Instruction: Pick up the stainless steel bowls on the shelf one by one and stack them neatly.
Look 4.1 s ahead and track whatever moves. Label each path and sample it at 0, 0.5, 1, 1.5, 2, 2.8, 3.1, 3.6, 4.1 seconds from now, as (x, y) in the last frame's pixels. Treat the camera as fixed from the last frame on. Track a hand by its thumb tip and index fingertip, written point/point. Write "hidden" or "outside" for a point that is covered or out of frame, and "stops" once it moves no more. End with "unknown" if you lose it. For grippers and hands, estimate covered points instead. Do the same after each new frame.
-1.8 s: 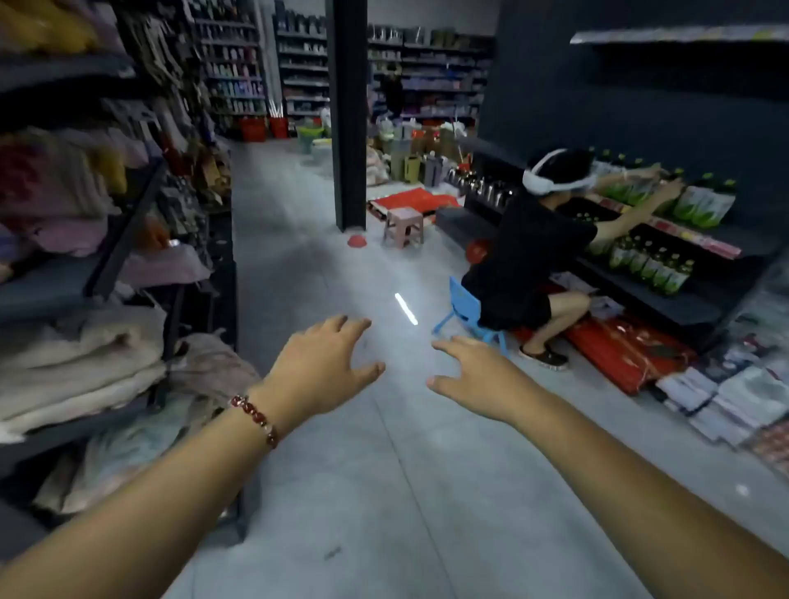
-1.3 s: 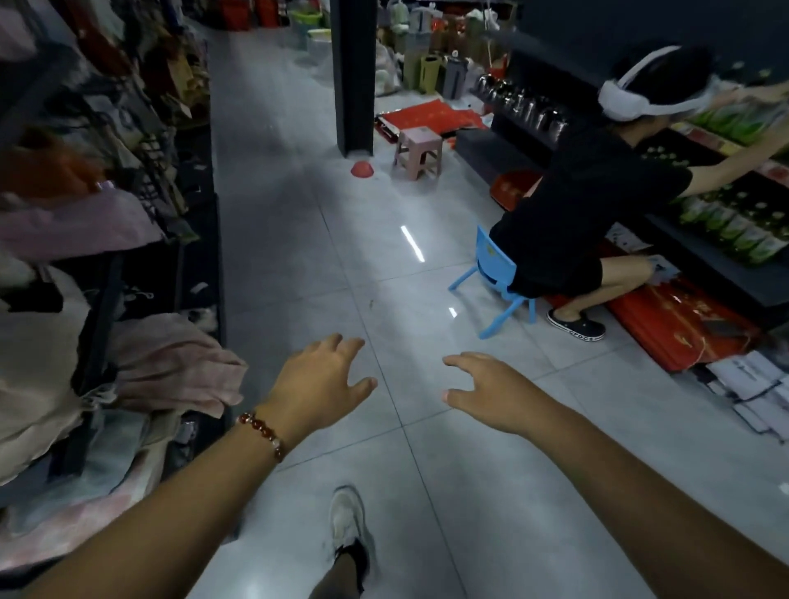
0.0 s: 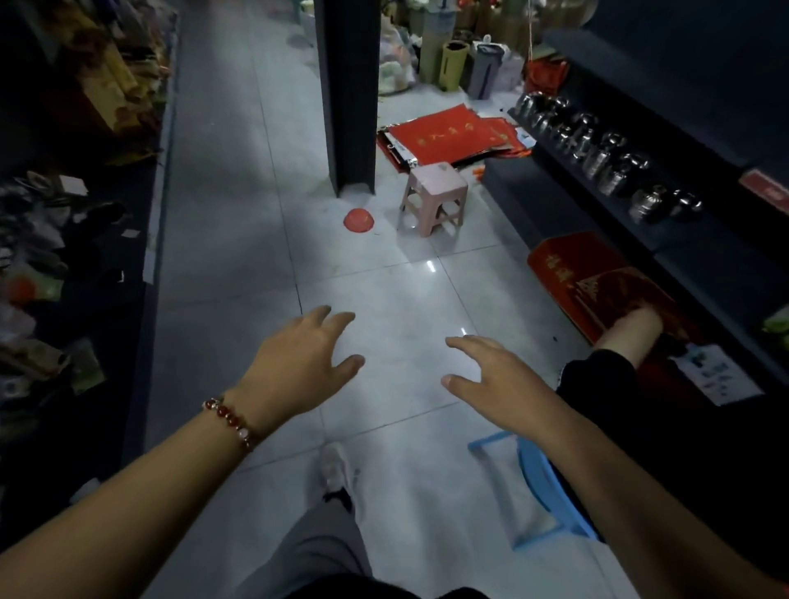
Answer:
left hand: (363, 354)/(351, 306) (399, 178)/(397, 157) (450, 105)/(448, 91) (465, 49)/(458, 52) (492, 31)/(496, 26) (524, 53)/(526, 51) (514, 94)/(520, 89) (504, 109)/(514, 100) (516, 103)/(525, 87)
right hand: (443, 376)/(445, 336) (431, 182)/(438, 171) (480, 114)/(486, 109) (485, 65)/(489, 60) (499, 35)/(508, 36) (535, 56)/(543, 51) (521, 96)/(532, 89) (509, 108)/(521, 98) (520, 100)/(534, 89)

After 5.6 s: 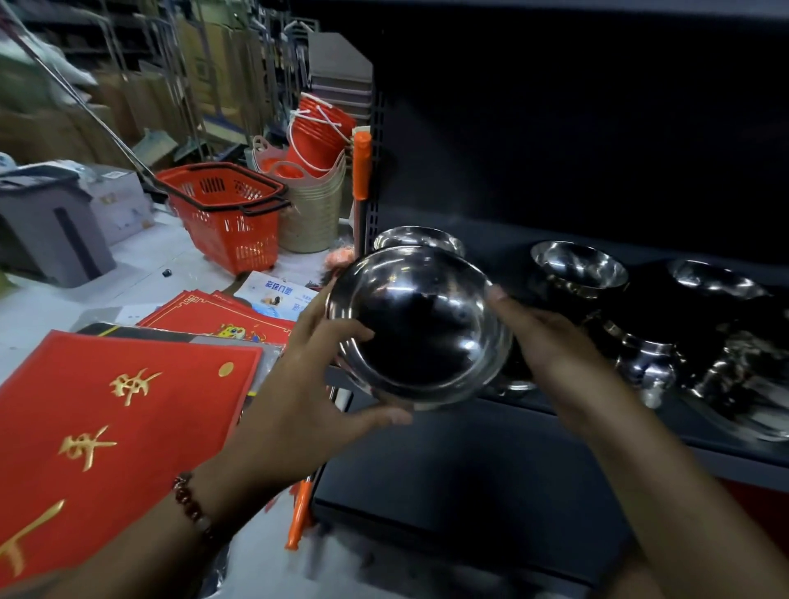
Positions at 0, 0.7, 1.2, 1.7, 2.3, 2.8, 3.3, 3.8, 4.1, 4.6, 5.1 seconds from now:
large stainless steel bowl: (419, 325) (409, 310) (433, 222) (413, 235) (416, 242) stops
large stainless steel bowl: (384, 330) (384, 330) (384, 330) (384, 330) (384, 330) (384, 330) (377, 313) (374, 285) (429, 270) (405, 328) (407, 345)
left hand: (407, 427)/(383, 339) (395, 386)/(381, 297) (412, 253)/(413, 216) (396, 256)/(401, 244) (405, 305)/(397, 260) (365, 378)/(350, 300) (377, 370)/(352, 270) (374, 335)/(344, 244) (403, 361)/(369, 241) (392, 408)/(366, 302) (377, 363)/(352, 289)
right hand: (483, 284)/(468, 318) (438, 370)/(429, 330) (448, 260)/(442, 238) (426, 265)/(426, 258) (425, 291)/(416, 241) (388, 352)/(407, 274) (389, 345)/(402, 272) (402, 335)/(400, 252) (491, 246)/(486, 214) (470, 301)/(454, 305) (445, 363)/(455, 305)

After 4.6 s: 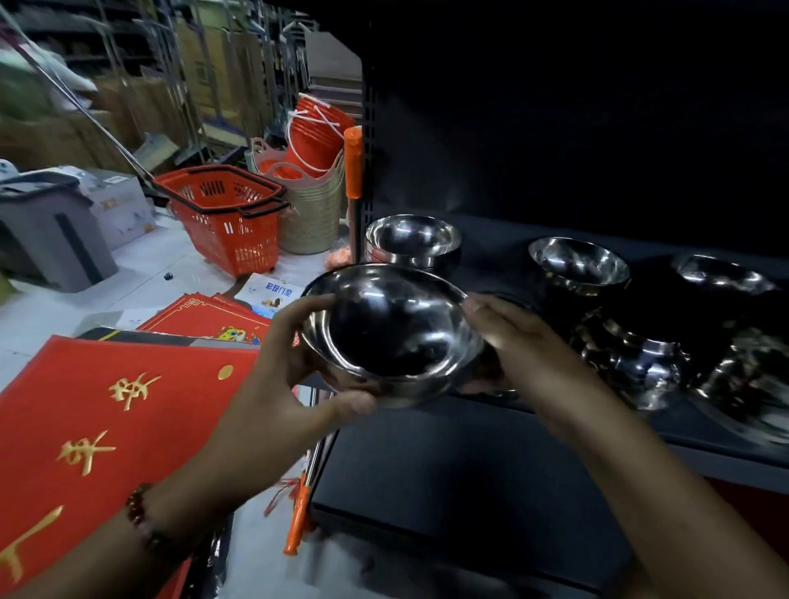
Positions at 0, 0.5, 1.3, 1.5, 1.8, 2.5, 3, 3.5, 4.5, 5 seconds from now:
large stainless steel bowl: (392, 331) (392, 349) (414, 221) (410, 208) (412, 215) (412, 229) stops
large stainless steel bowl: (369, 360) (369, 360) (369, 360) (369, 360) (369, 360) (369, 360) (369, 360) (366, 326) (338, 306) (351, 339)
left hand: (374, 416)/(348, 305) (357, 369)/(335, 291) (386, 273)/(378, 221) (386, 246)/(380, 201) (393, 237)/(383, 199) (389, 258)/(382, 218) (357, 353)/(354, 291) (372, 386)/(359, 288) (345, 385)/(309, 275) (313, 337)/(329, 318)
right hand: (459, 301)/(443, 306) (430, 367)/(441, 307) (433, 279)/(430, 241) (427, 250)/(424, 218) (428, 238)/(426, 212) (439, 267)/(440, 225) (381, 347)/(374, 286) (371, 363)/(372, 292) (371, 367)/(380, 263) (408, 329)/(409, 258)

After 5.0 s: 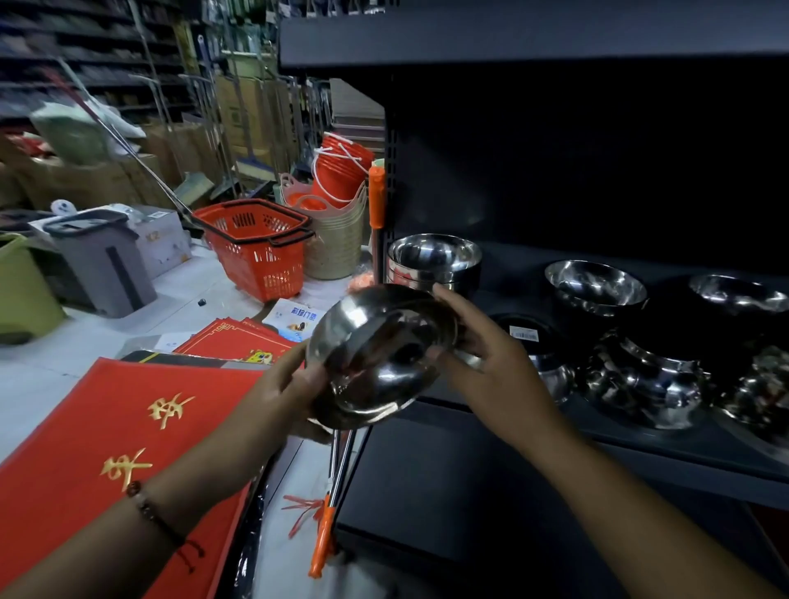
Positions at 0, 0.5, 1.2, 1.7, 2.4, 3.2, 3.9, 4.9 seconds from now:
large stainless steel bowl: (380, 354) (400, 354) (385, 329) (428, 244) (428, 241) (440, 247) stops
large stainless steel bowl: (538, 356) (538, 356) (538, 356) (538, 356) (538, 356) (538, 356) (550, 356) (501, 387)
left hand: (346, 352)/(358, 337) (332, 343)/(332, 328) (373, 381)/(344, 320) (412, 280)/(390, 235) (423, 272)/(411, 247) (505, 389)/(494, 322) (528, 415)/(508, 326) (415, 330)/(470, 387)
right hand: (430, 347)/(430, 282) (453, 344)/(444, 344) (397, 381)/(409, 299) (444, 287)/(447, 250) (440, 284)/(444, 257) (511, 380)/(515, 323) (528, 399)/(539, 326) (539, 362)/(522, 359)

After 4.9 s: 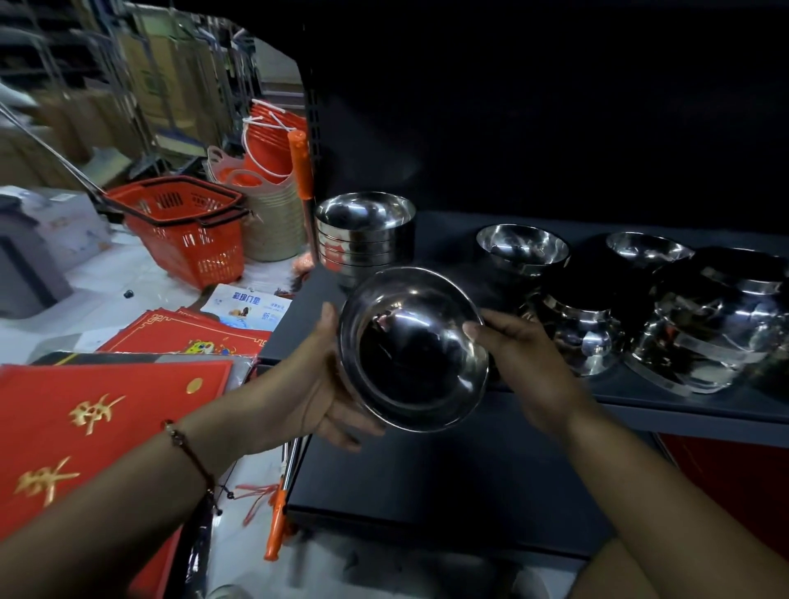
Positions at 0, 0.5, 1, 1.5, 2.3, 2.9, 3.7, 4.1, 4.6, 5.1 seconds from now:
large stainless steel bowl: (412, 348) (405, 337) (383, 284) (353, 175) (360, 204) stops
medium shiny steel bowl: (576, 331) (576, 331) (576, 331) (576, 331) (576, 331) (576, 331) (576, 331) (558, 316) (524, 323) (523, 343)
left hand: (332, 300)/(397, 354) (390, 385)/(361, 294) (352, 325)/(329, 247) (352, 222)/(315, 170) (348, 241)/(331, 207) (529, 366)/(526, 297) (572, 373)/(581, 289) (570, 374)/(554, 272) (467, 281)/(501, 343) (514, 377)/(480, 264)
right hand: (464, 323)/(446, 322) (456, 321)/(439, 331) (391, 335)/(400, 278) (370, 222)/(367, 176) (386, 248)/(381, 196) (566, 393)/(559, 320) (568, 373)/(616, 298) (586, 378)/(614, 285) (583, 337)/(583, 294) (585, 355)/(570, 335)

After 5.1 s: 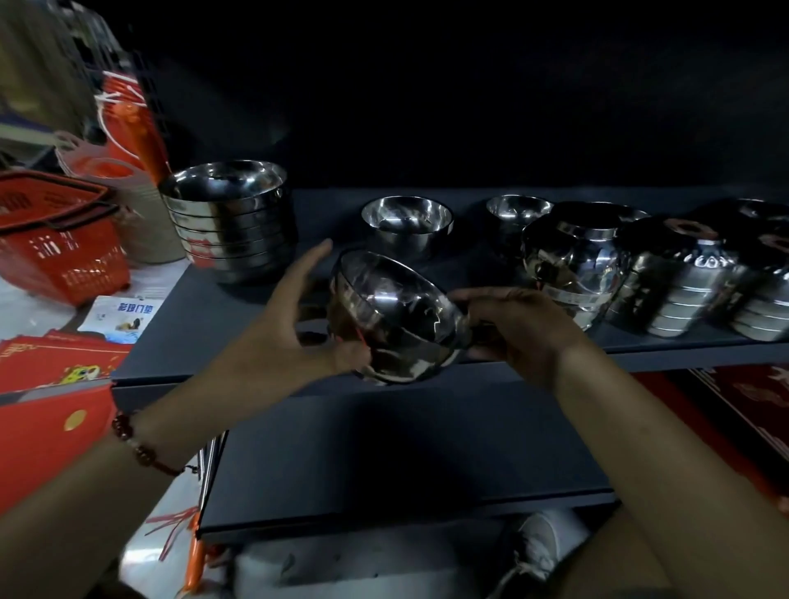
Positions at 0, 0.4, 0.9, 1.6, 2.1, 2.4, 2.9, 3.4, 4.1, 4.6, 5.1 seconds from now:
medium shiny steel bowl: (397, 317) (373, 305) (405, 192) (405, 204) stops
shiny steel bowl with side label: (578, 248) (578, 248) (578, 248) (578, 248) (578, 248) (578, 248) (578, 248) (578, 250) (476, 255) (603, 238) (631, 272)
stack of shiny steel bowls: (573, 305) (573, 305) (573, 305) (573, 305) (573, 305) (573, 305) (573, 305) (563, 310) (470, 329) (458, 285) (458, 285)
left hand: (371, 356)/(335, 240) (357, 300)/(327, 255) (381, 231)/(359, 173) (393, 234)/(376, 200) (395, 244)/(370, 193) (403, 277)/(387, 222) (551, 328)/(543, 254) (576, 316)/(552, 222) (476, 314)/(450, 220) (585, 330)/(599, 217) (632, 353)/(613, 259)
right hand: (460, 319)/(442, 302) (391, 330)/(422, 242) (408, 245)/(431, 182) (411, 238)/(429, 184) (402, 244)/(433, 179) (425, 282)/(435, 210) (580, 339)/(592, 264) (571, 294)/(627, 244) (485, 325)/(526, 242) (666, 239)/(634, 242) (681, 270)/(657, 285)

